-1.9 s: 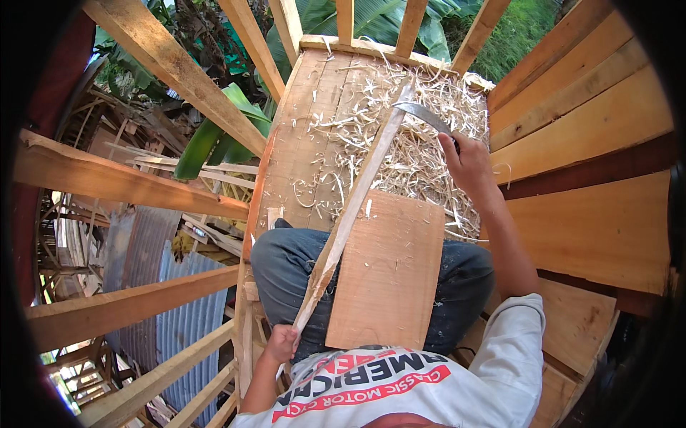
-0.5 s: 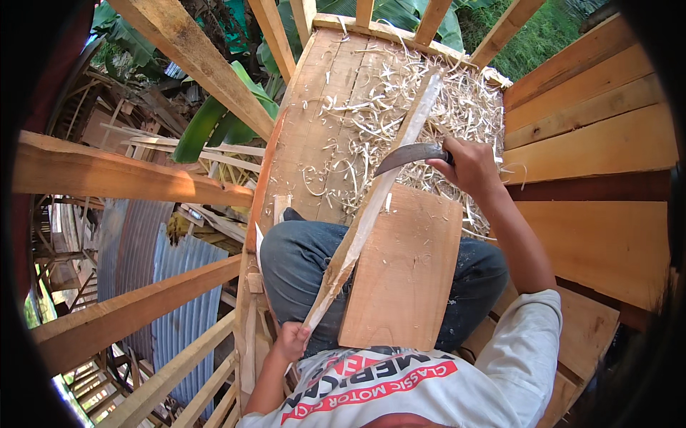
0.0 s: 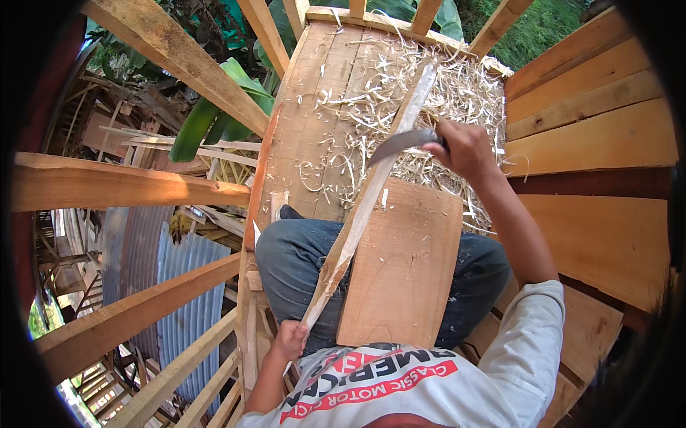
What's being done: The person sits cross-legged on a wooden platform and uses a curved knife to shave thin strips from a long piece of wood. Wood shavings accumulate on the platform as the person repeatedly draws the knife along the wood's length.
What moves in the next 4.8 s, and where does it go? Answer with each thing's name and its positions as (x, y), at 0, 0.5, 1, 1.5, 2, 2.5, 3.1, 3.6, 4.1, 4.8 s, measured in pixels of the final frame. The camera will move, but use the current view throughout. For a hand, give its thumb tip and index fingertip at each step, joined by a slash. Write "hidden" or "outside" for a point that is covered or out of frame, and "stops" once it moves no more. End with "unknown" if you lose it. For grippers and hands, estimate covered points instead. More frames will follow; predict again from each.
curved knife: (416, 138) (463, 86) (471, 109) (461, 98) (472, 94) (474, 142) (410, 246) (396, 221) (403, 174) (480, 120)
right hand: (423, 142)/(445, 137) (461, 104)/(479, 113) (473, 134)/(470, 140) (456, 117)/(461, 129) (469, 120)/(470, 129) (467, 166)/(465, 167) (409, 261)/(417, 262) (396, 234)/(421, 238) (402, 187)/(434, 195) (475, 133)/(478, 161)

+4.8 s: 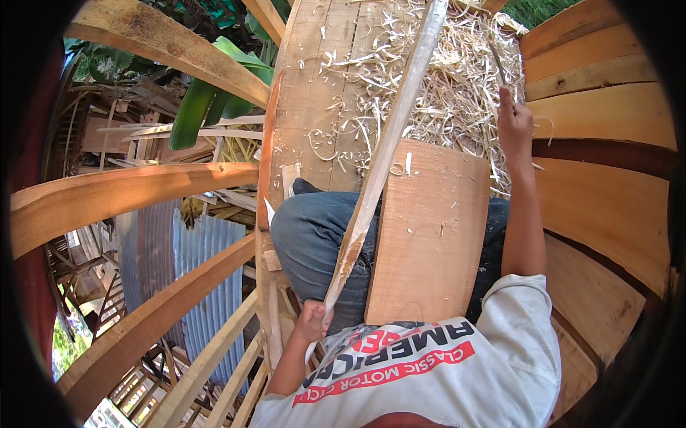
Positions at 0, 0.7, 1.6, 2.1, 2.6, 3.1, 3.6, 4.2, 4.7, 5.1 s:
long wooden stick: (381, 163) (364, 161) (368, 169) (375, 161) (356, 158) (354, 155) (362, 160) (378, 160) (360, 163) (363, 153)
curved knife: (502, 77) (406, 154) (433, 32) (447, 128) (393, 134) (388, 102) (425, 32) (415, 120) (392, 18) (400, 14)
left hand: (319, 305)/(325, 325) (320, 303)/(327, 324) (321, 309)/(332, 328) (322, 309)/(329, 327) (329, 304)/(336, 321) (330, 305)/(339, 323) (332, 305)/(340, 325) (339, 307)/(338, 322) (338, 300)/(344, 318) (336, 296)/(344, 316)
right hand: (498, 91)/(501, 121) (406, 169)/(442, 169) (432, 47)/(457, 78) (438, 142)/(457, 160) (416, 136)/(421, 139) (410, 101)/(411, 102) (426, 50)/(432, 59) (427, 120)/(433, 128) (407, 32)/(416, 33) (409, 37)/(422, 43)

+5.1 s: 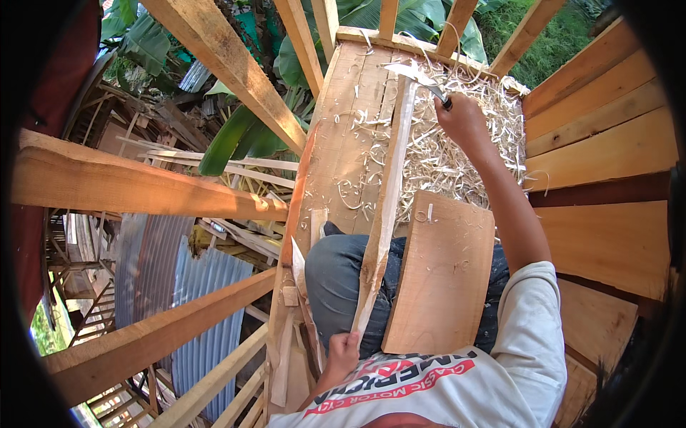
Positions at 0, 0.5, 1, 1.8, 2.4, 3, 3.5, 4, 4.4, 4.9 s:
long wooden stick: (387, 205) (391, 210) (382, 208) (380, 201) (398, 211) (395, 209) (399, 207) (399, 212) (420, 227) (430, 234)
curved knife: (431, 86) (454, 100) (416, 184) (475, 133) (488, 118) (485, 160) (505, 137) (497, 179) (473, 246) (462, 266)
left hand: (354, 331)/(357, 351) (342, 334)/(346, 353) (335, 332)/(343, 352) (338, 335)/(343, 353) (343, 332)/(341, 352) (343, 335)/(340, 354) (342, 333)/(339, 352) (349, 335)/(344, 354) (365, 340)/(350, 348) (371, 342)/(354, 346)
right hand: (437, 107)/(446, 112) (464, 128)/(456, 130) (439, 204)/(440, 210) (483, 154)/(474, 162) (490, 147)/(482, 156) (495, 188)/(491, 198) (507, 155)/(502, 167) (494, 207)/(488, 208) (474, 262)/(477, 273) (465, 280)/(481, 289)

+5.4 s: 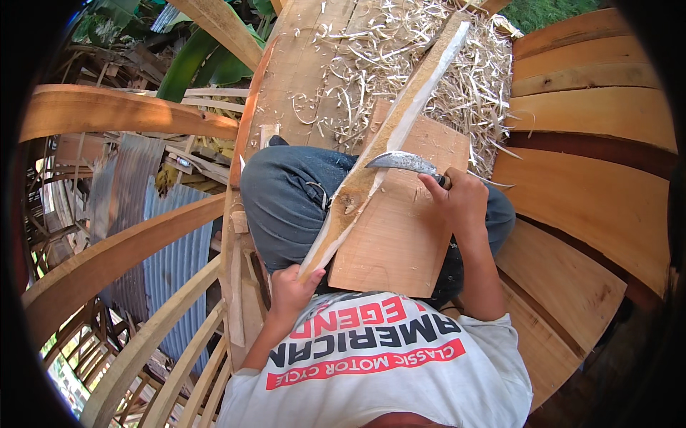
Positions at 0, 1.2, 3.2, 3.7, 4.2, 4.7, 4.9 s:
long wooden stick: (381, 150) (376, 156) (362, 141) (361, 141) (366, 137) (361, 130) (357, 134)
curved knife: (418, 165) (440, 94) (410, 71) (425, 52) (484, 93) (407, 137) (405, 128)
left hand: (324, 271)/(307, 279) (329, 271)/(313, 282) (315, 268)/(307, 285) (313, 265)/(305, 285) (304, 262)/(300, 287) stops
right hand: (421, 178)/(450, 189) (438, 104)/(469, 124) (444, 66)/(454, 76) (447, 66)/(453, 71) (473, 103)/(476, 118) (428, 144)/(435, 154) (429, 141)/(436, 144)

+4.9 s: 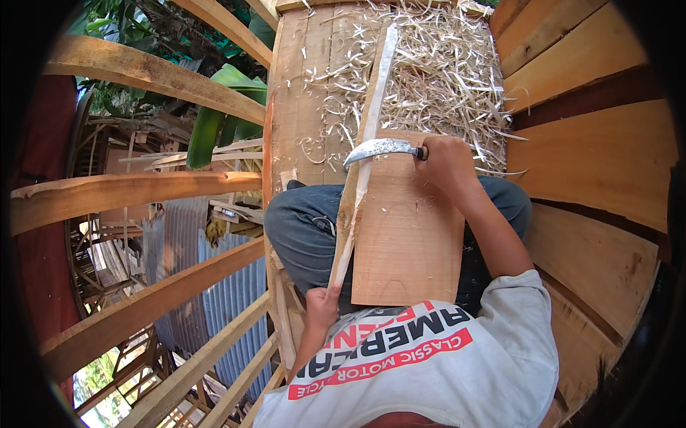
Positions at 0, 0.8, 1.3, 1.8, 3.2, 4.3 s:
curved knife: (397, 147) (400, 65) (402, 48) (393, 109) (423, 38) (439, 39)
right hand: (421, 153)/(430, 153) (419, 73)/(433, 74) (414, 60)/(430, 62) (408, 92)/(424, 94) (418, 67)/(427, 73) (437, 61)/(444, 76)

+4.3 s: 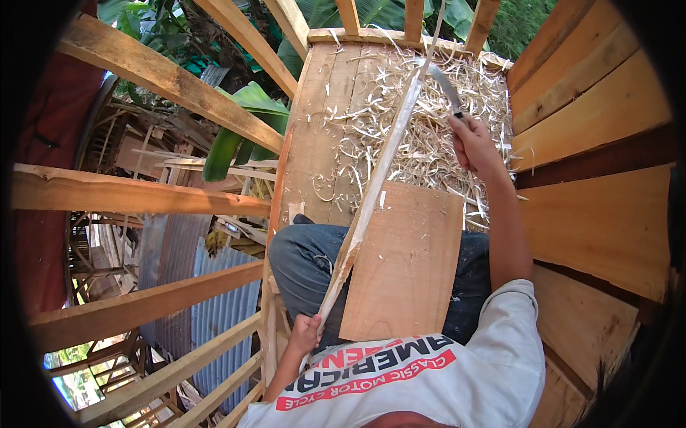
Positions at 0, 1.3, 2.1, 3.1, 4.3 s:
curved knife: (452, 98) (443, 122) (445, 117) (420, 138) (397, 179)
left hand: (316, 313)/(319, 336) (315, 315)/(315, 337) (316, 315)/(314, 337) (316, 313)/(311, 336) (308, 317)/(303, 336)
right hand: (447, 121)/(452, 135) (445, 139)/(448, 151) (446, 141)/(437, 145) (440, 145)/(432, 151) (406, 191)/(426, 197)

